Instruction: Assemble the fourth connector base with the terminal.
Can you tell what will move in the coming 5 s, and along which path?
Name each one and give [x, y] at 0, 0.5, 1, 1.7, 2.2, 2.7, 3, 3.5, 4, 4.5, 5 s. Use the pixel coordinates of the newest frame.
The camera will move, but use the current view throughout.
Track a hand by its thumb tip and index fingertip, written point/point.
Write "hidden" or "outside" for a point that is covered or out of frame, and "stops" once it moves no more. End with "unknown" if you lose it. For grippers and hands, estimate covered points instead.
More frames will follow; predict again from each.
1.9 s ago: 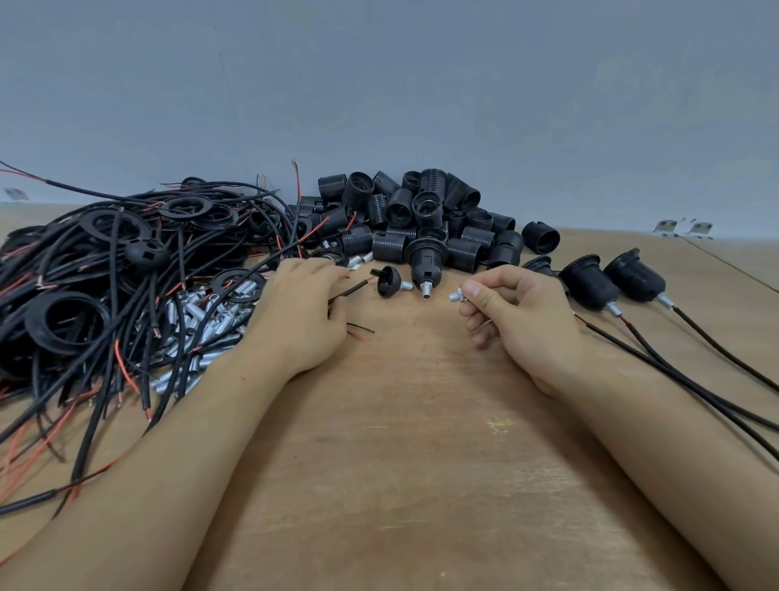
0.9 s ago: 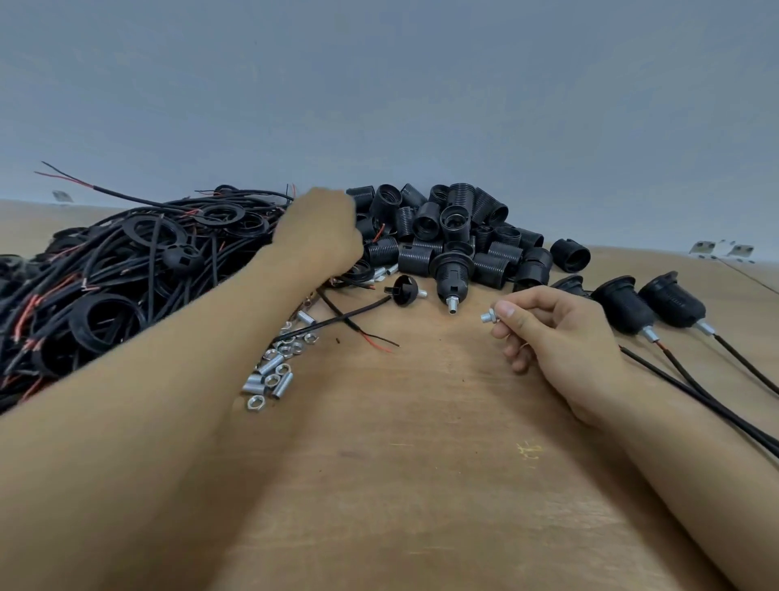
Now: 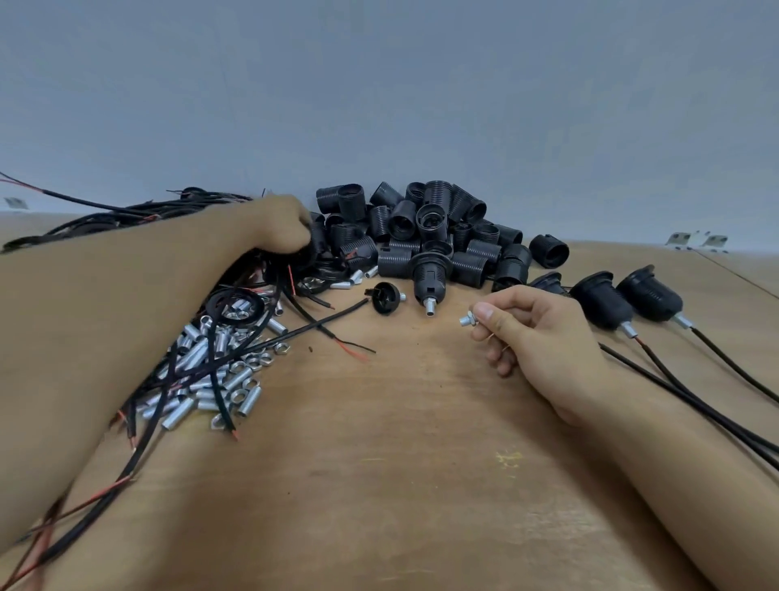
silver threaded tube with nut: [469, 319] [469, 320] [470, 319] [464, 327] [464, 328] [466, 327] [467, 327] [440, 326] [437, 326] [436, 336] [420, 341]
black domed socket cap: hidden hidden hidden [145, 267] [191, 293] [269, 303] [320, 310] [416, 322] [413, 330] [413, 337] [403, 339]
left hand: [301, 228]/[307, 233] [328, 227]/[324, 240] [344, 226]/[333, 233] [194, 274]/[164, 257] [161, 282]/[194, 261] [210, 351]/[210, 315] [302, 286]/[302, 248] [408, 304]/[428, 297] [411, 305]/[434, 311] [409, 307]/[439, 329] [408, 310]/[431, 342]
right hand: [476, 307]/[472, 314] [477, 307]/[472, 315] [477, 307]/[474, 313] [470, 311]/[468, 319] [471, 314]/[469, 321] [472, 313]/[469, 319] [473, 313]/[469, 320] [451, 330]/[447, 322] [444, 336]/[444, 326] [446, 339]/[437, 326] [442, 339]/[440, 339]

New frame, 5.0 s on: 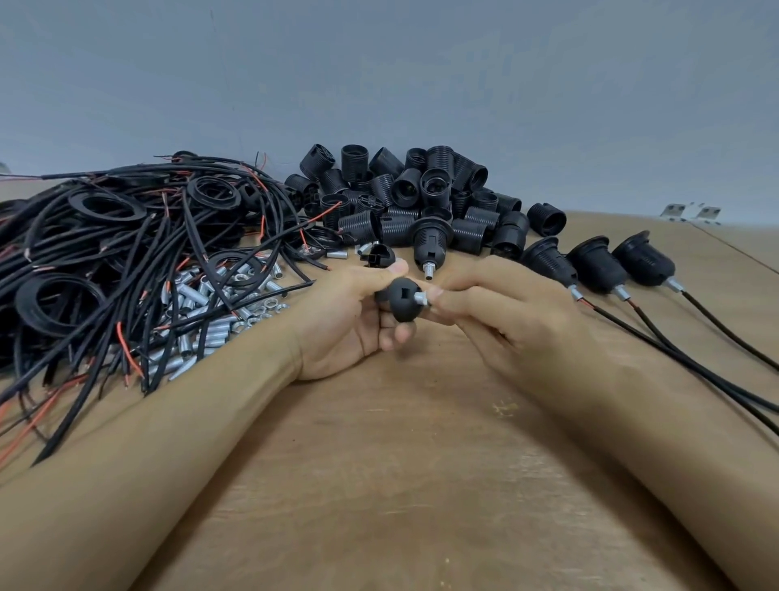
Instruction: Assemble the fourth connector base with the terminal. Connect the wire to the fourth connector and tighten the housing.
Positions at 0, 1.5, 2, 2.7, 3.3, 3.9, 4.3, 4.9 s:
silver threaded tube with nut: [421, 297] [441, 281] [448, 294] [443, 286] [451, 288] [448, 288] [445, 294] [465, 283]
black domed socket cap: [403, 299] [418, 286] [425, 291] [425, 288] [424, 288] [425, 289] [432, 290] [445, 284]
left hand: [408, 269]/[431, 301] [415, 260]/[444, 284] [426, 296]/[447, 271] [424, 287]/[443, 263] [423, 286]/[441, 266] [423, 285]/[441, 267] [437, 304]/[446, 276] [269, 263]/[268, 241]
right hand: [443, 294]/[440, 295] [452, 287]/[449, 284] [458, 274]/[464, 317] [451, 264]/[452, 302] [472, 238]/[460, 315] [456, 254]/[448, 311] [450, 275]/[456, 315] [464, 256]/[464, 307]

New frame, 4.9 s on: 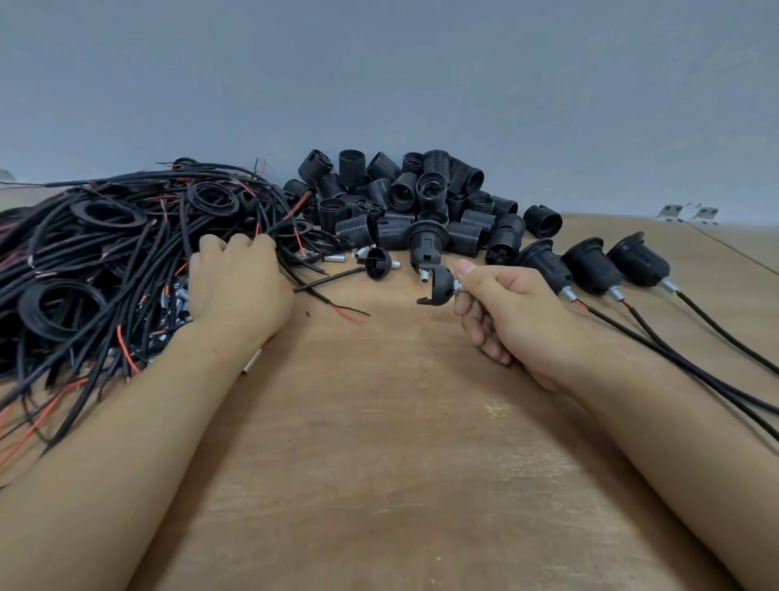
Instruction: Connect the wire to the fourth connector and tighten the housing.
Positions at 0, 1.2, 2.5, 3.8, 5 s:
silver threaded tube with nut: [459, 285] [490, 260] hidden [486, 260] hidden
black domed socket cap: [439, 286] [470, 244] [458, 259] [461, 260] [462, 318]
black two-core cable: hidden [298, 177] [298, 230] [403, 256] [624, 351]
left hand: [267, 267]/[266, 245] [226, 165]/[232, 162] [355, 212]/[375, 217] [372, 240]/[374, 243] [429, 292]/[432, 285]
right hand: [458, 259]/[458, 309] [490, 234]/[479, 280] [477, 262]/[459, 277] [483, 260]/[475, 253] [421, 311]/[426, 311]

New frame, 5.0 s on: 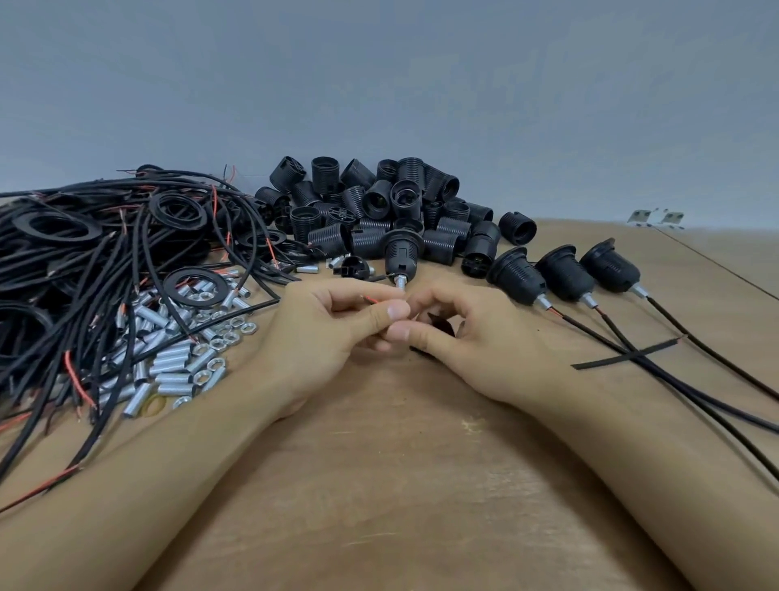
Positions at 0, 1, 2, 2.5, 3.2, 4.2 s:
silver threaded tube with nut: hidden [477, 348] [484, 356] [489, 360] hidden hidden
black domed socket cap: [436, 331] [458, 331] [454, 351] [470, 345] [470, 310] [461, 318]
black two-core cable: [596, 363] [597, 355] [575, 328] [579, 321] [582, 346] [576, 357]
black threaded socket body: [327, 240] [330, 220] [353, 292] [369, 275] [370, 295] [374, 301]
left hand: [401, 306]/[405, 298] [330, 235]/[319, 192] [384, 271]/[384, 284] [367, 235]/[409, 272] [389, 251]/[395, 283] [395, 259]/[391, 294]
right hand: [393, 326]/[400, 324] [428, 276]/[433, 281] [414, 286]/[416, 294] [420, 284]/[419, 291] [413, 278]/[420, 294] [403, 290]/[414, 307]

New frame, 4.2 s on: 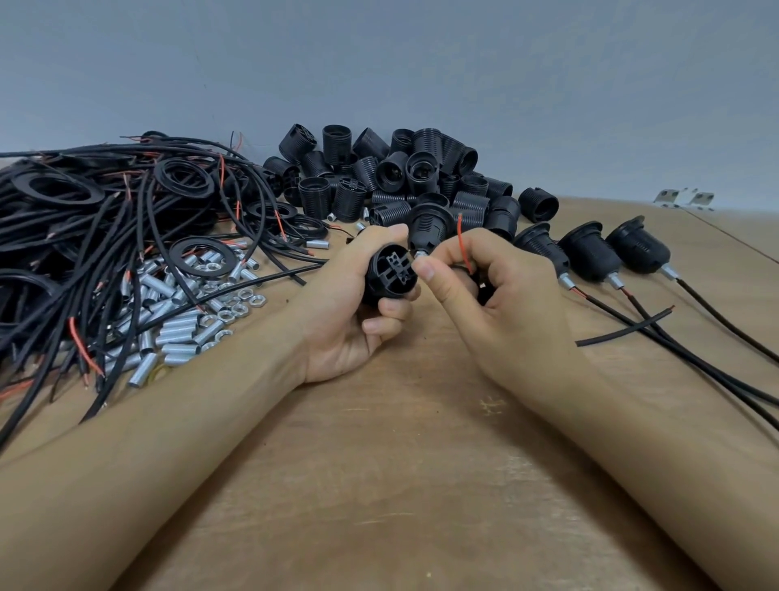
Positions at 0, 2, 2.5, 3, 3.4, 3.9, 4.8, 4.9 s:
black domed socket cap: [484, 291] hidden hidden hidden hidden [509, 352] [439, 286] [441, 290]
black two-core cable: [611, 335] hidden [615, 321] [617, 326] [613, 335] [568, 352] [512, 331] [507, 326]
black threaded socket body: [389, 273] [395, 275] [396, 277] [397, 280] [399, 281] [395, 274] [402, 283] [404, 287]

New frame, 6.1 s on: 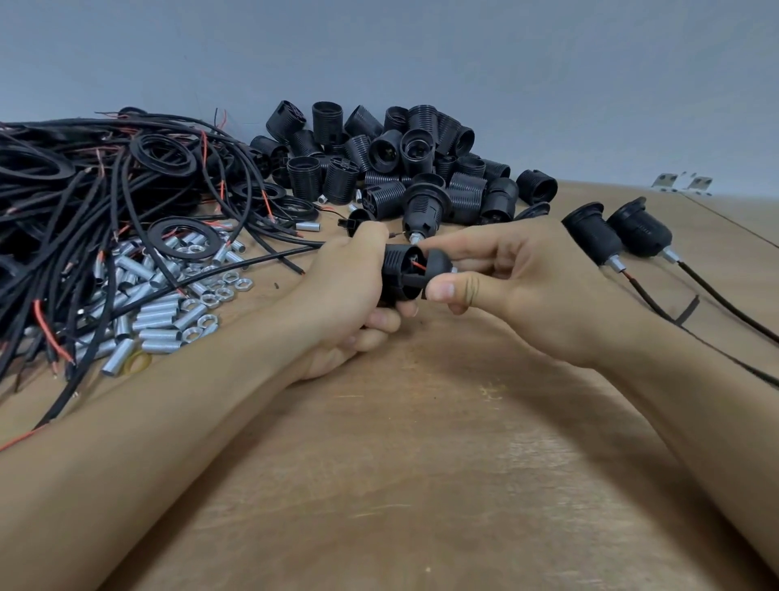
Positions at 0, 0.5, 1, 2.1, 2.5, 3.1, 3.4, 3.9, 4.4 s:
silver threaded tube with nut: [455, 271] [458, 275] [443, 273] [470, 273] [468, 273] [472, 271] [476, 268] [496, 244] [503, 245]
black domed socket cap: [437, 269] [440, 272] [425, 271] [440, 263] [440, 264] [444, 260] [448, 256] [468, 233] [474, 234]
black two-core cable: [686, 312] [688, 307] [691, 326] [745, 371] [753, 367] [762, 373] [770, 375] outside outside
black threaded socket body: [400, 272] [402, 274] [401, 274] [405, 259] [404, 261] [406, 257] [410, 253] [430, 227] [433, 231]
black plastic shade ring: [296, 208] [296, 208] [296, 208] [296, 208] [291, 212] [284, 217] [287, 178] [403, 219] [410, 228]
left hand: [383, 227]/[407, 276] [384, 233]/[408, 277] [371, 219]/[399, 264] [299, 223]/[297, 202] [323, 220]/[308, 229] [312, 228]/[278, 209] [326, 186]/[298, 131] [398, 205]/[408, 179] [394, 250]/[417, 202]
right hand: [421, 289]/[400, 250] [429, 298]/[403, 246] [408, 290]/[397, 245] [414, 288]/[414, 246] [414, 288]/[414, 246] [416, 284]/[416, 245] [421, 279]/[420, 240] [434, 256]/[446, 198] [444, 240]/[443, 226]

